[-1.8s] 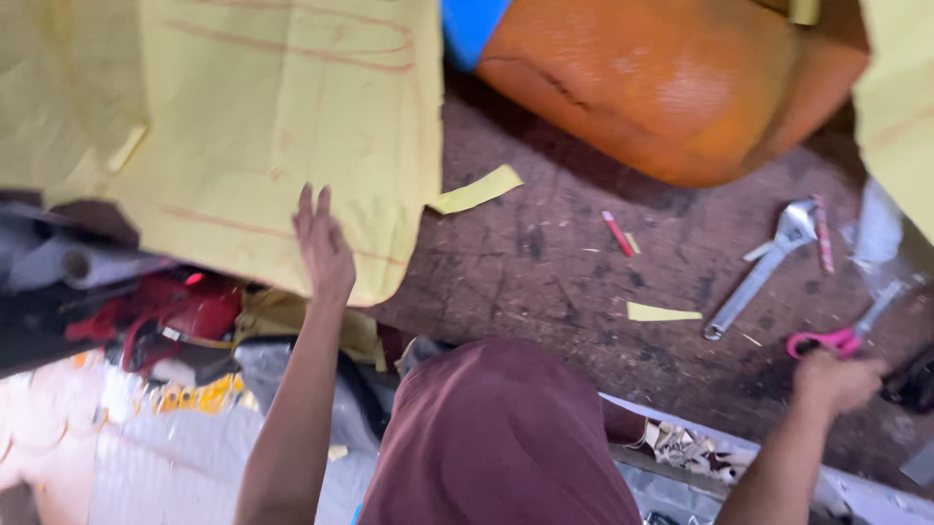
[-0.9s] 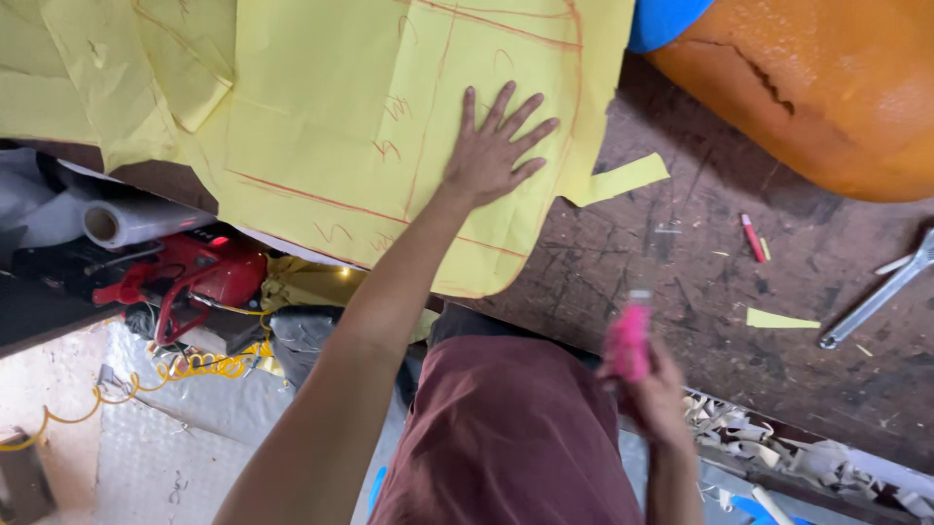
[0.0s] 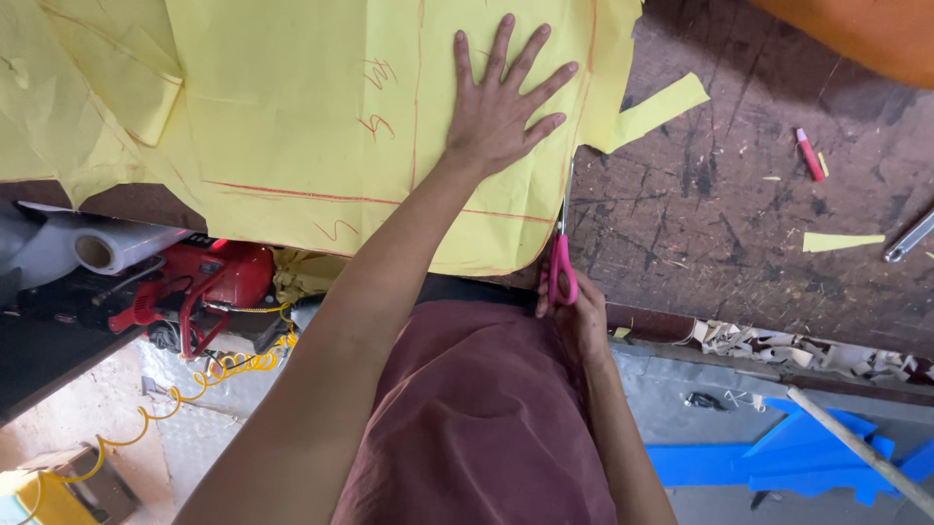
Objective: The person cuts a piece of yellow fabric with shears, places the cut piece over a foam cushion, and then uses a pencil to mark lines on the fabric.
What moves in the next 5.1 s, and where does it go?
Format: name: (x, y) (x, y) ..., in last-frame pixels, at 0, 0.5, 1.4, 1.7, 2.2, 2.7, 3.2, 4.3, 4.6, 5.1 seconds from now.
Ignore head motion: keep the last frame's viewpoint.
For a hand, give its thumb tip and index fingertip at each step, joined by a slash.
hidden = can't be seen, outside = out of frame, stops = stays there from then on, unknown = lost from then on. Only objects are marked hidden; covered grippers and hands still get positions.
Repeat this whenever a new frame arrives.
pink-handled scissors: (562, 251) (561, 253) (566, 233) (567, 225) (570, 214) (582, 182) (586, 158) (600, 100) (608, 81) (618, 67)
yellow pattern piece with red lines: (358, 95) (363, 94) (364, 96) (361, 93) (358, 95) (362, 87) (358, 80) (349, 81) (351, 79) (352, 73)
right hand: (566, 279)/(546, 271) (566, 277)/(548, 267) (569, 262)/(551, 257) (570, 251)/(554, 249) (572, 240)/(555, 239) (583, 215)/(563, 218) (588, 197)/(570, 193) (605, 140)/(584, 142) (614, 127)/(595, 125) (628, 111)/(609, 110)

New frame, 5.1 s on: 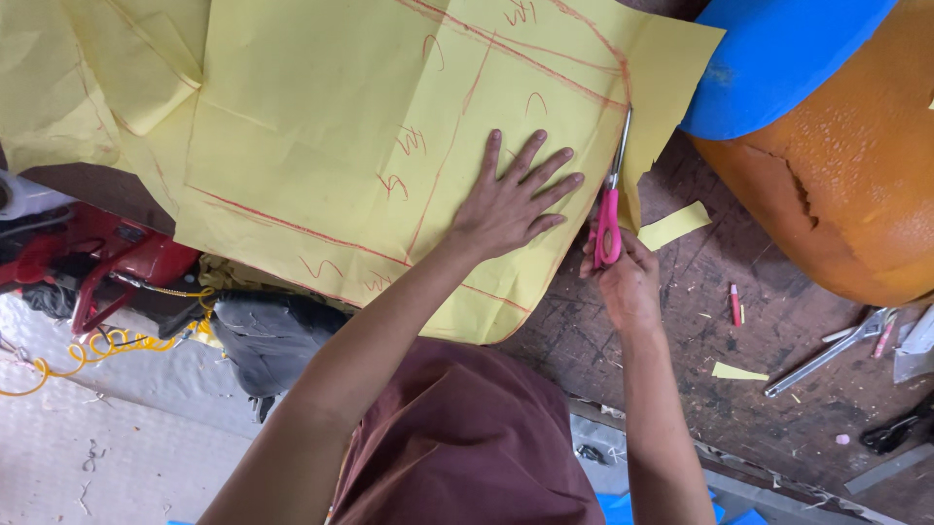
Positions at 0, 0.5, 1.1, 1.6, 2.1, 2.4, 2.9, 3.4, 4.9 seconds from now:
pink-handled scissors: (611, 198) (622, 183) (579, 295) (581, 297) (602, 286) (608, 283) (621, 273) (625, 248) (623, 199)
yellow pattern piece with red lines: (382, 131) (385, 130) (357, 158) (372, 167) (378, 172) (376, 171) (379, 167) (377, 171) (374, 176)
left hand: (562, 220)/(581, 174) (560, 227)/(578, 178) (500, 305)/(530, 266) (560, 233)/(570, 187) (565, 235)/(576, 188) (567, 239)/(577, 192) (570, 242)/(583, 193) (571, 246)/(582, 192) (558, 206)/(547, 146)
right hand: (611, 237)/(595, 228) (627, 219)/(608, 211) (580, 328)/(560, 322) (580, 328)/(559, 318) (608, 321)/(585, 318) (618, 318)/(594, 316) (633, 305)/(610, 304) (645, 284)/(623, 285) (653, 237)/(630, 240)

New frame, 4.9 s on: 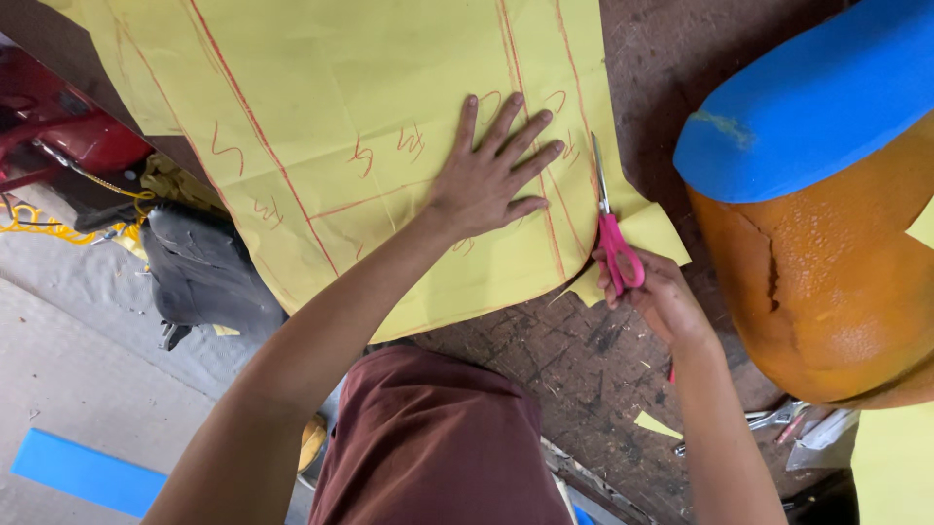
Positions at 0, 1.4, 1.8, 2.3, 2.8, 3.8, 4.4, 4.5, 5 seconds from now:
pink-handled scissors: (609, 223) (608, 188) (598, 171) (602, 161) (595, 124) (571, 59) (539, 8) outside outside
yellow pattern piece with red lines: (372, 109) (365, 97) (344, 88) (355, 91) (361, 86) (337, 90) (320, 76) (325, 68) (323, 63)
left hand: (547, 208)/(557, 144) (560, 180)/(560, 118) (521, 85)/(517, 19) (525, 109)/(522, 43) (530, 106)/(520, 37) (523, 98)/(510, 25) (513, 88)/(497, 17) stops
right hand: (623, 269)/(601, 264) (623, 228)/(601, 224) (615, 201)/(592, 201) (613, 204)/(591, 198) (609, 151)/(585, 158) (589, 80)/(572, 102) (566, 38)/(544, 43) (555, 25)/(541, 46) outside

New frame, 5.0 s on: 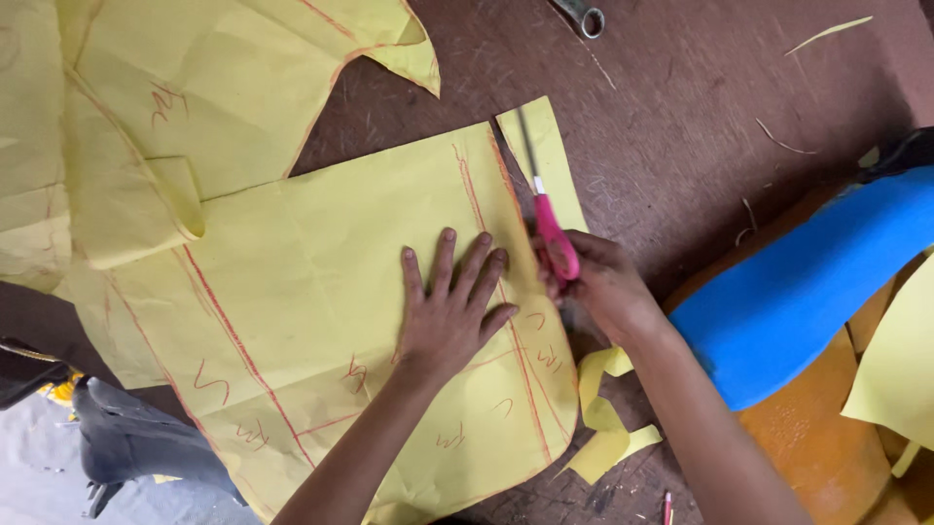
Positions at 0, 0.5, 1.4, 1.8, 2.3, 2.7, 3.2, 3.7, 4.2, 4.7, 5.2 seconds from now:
pink-handled scissors: (543, 204) (547, 482) outside (660, 499) (674, 497) (675, 500) outside outside stops
yellow pattern piece with red lines: (350, 321) (436, 314) (427, 413) (427, 413) (427, 413) (407, 408) (472, 397) (490, 421) (455, 364) (498, 430) (498, 430)
orange and blue foam seat cushion: (810, 365) (810, 365) (810, 365) (810, 365) (810, 365) (810, 365) (810, 365) (810, 365) (810, 365) (810, 365) (798, 389)
short red pencil: (667, 509) (667, 509) (667, 509) (667, 509) (667, 509) (667, 509) outside outside outside outside outside
large yellow sheet: (899, 365) (899, 365) (899, 365) (899, 365) (899, 365) (899, 365) (930, 471) outside outside outside outside
long curled yellow offcut strip: (595, 372) (595, 372) (593, 461) (509, 509) (308, 475) (326, 412) (326, 412) hidden hidden hidden hidden
left hand: (515, 309)/(499, 251) (576, 316)/(562, 233) (572, 508)/(580, 488) outside (339, 504)/(308, 478) (351, 399)/(311, 375) (531, 458)/(536, 410) (454, 400)/(452, 369) (342, 371)/(311, 339) (496, 324)/(489, 286) (655, 332)/(657, 285)
right hand: (555, 255)/(539, 255) outside/(537, 524) outside (647, 517)/(648, 513) outside/(673, 522) (652, 502)/(670, 500) (608, 401)/(618, 396) outside outside outside (771, 512)/(774, 498)

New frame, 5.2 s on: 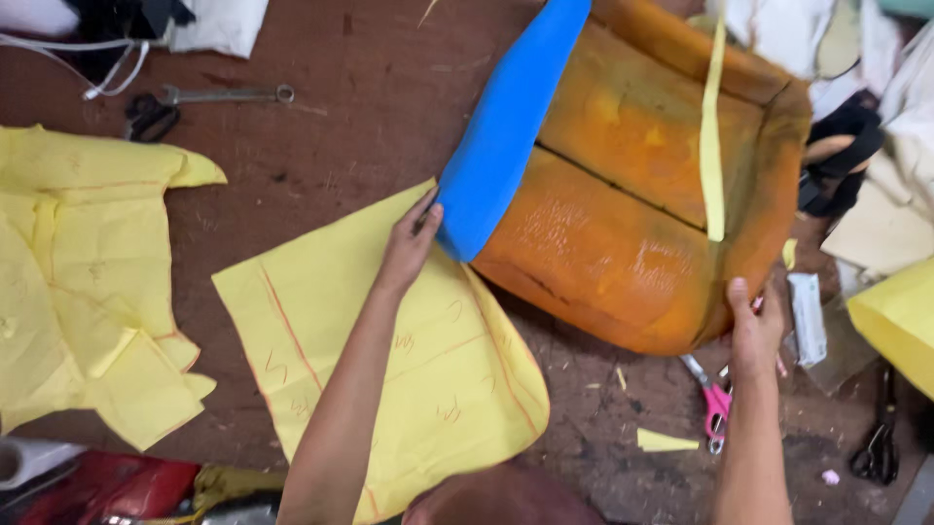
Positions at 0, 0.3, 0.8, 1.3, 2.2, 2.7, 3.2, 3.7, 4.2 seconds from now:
yellow pattern piece with red lines: (387, 343) (384, 346) (367, 359) (607, 192) (618, 95) (600, 101) (591, 129) (502, 254) (501, 271)
orange and blue foam seat cushion: (630, 175) (628, 181) (628, 181) (628, 181) (628, 181) (628, 181) (755, 213) (660, 319) (649, 324)
short red pencil: (756, 303) (602, 389) (476, 435) (579, 381) (765, 283) (800, 279) (745, 327) (695, 370) (651, 408)
left hand: (435, 204)/(434, 186) (284, 344)/(220, 325) (272, 354)/(204, 341) (383, 113)/(387, 96) outside outside (444, 95)/(463, 110) (317, 232)/(347, 231) (318, 305)/(305, 281)
right hand: (737, 278)/(748, 271) (584, 371)/(601, 359) (466, 429)/(458, 411) outside (745, 245)/(753, 249) (787, 249)/(800, 247) (775, 220)/(724, 221) (672, 352)/(650, 342) (626, 385)/(638, 390)

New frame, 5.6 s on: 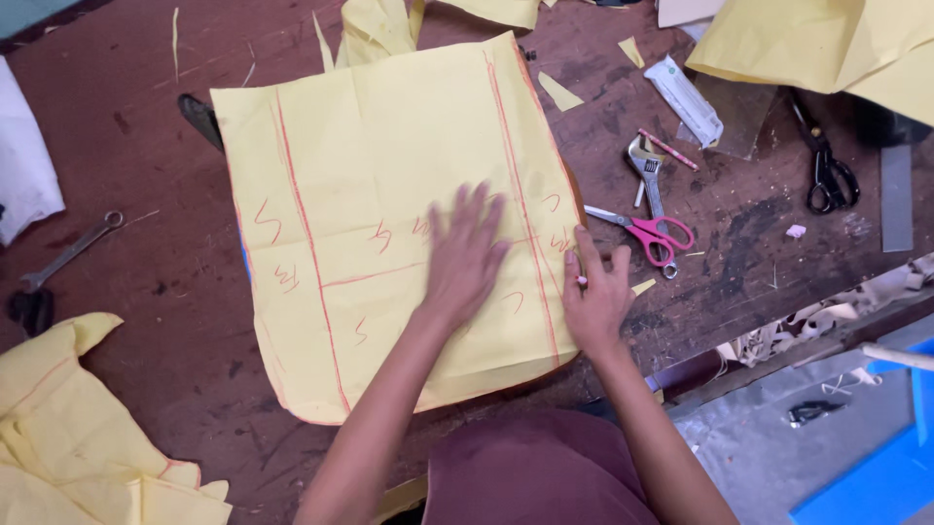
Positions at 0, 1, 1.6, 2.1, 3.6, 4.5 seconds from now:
yellow pattern piece with red lines: (401, 233) (423, 190) (417, 200) (414, 214) (402, 252) (393, 255)
short red pencil: (581, 280) (595, 289) (610, 297) (609, 321) (549, 305) (585, 323)
left hand: (506, 242)/(495, 196) (528, 107)/(518, 67) (568, 228)/(556, 171) (571, 239)/(559, 180) (381, 409)/(359, 357) (245, 388)/(231, 378)
right hand: (569, 258)/(579, 231) (578, 262)/(594, 245) (585, 273)/(596, 270) (578, 299)/(582, 299) (523, 335)/(525, 272) (543, 312)/(547, 280)

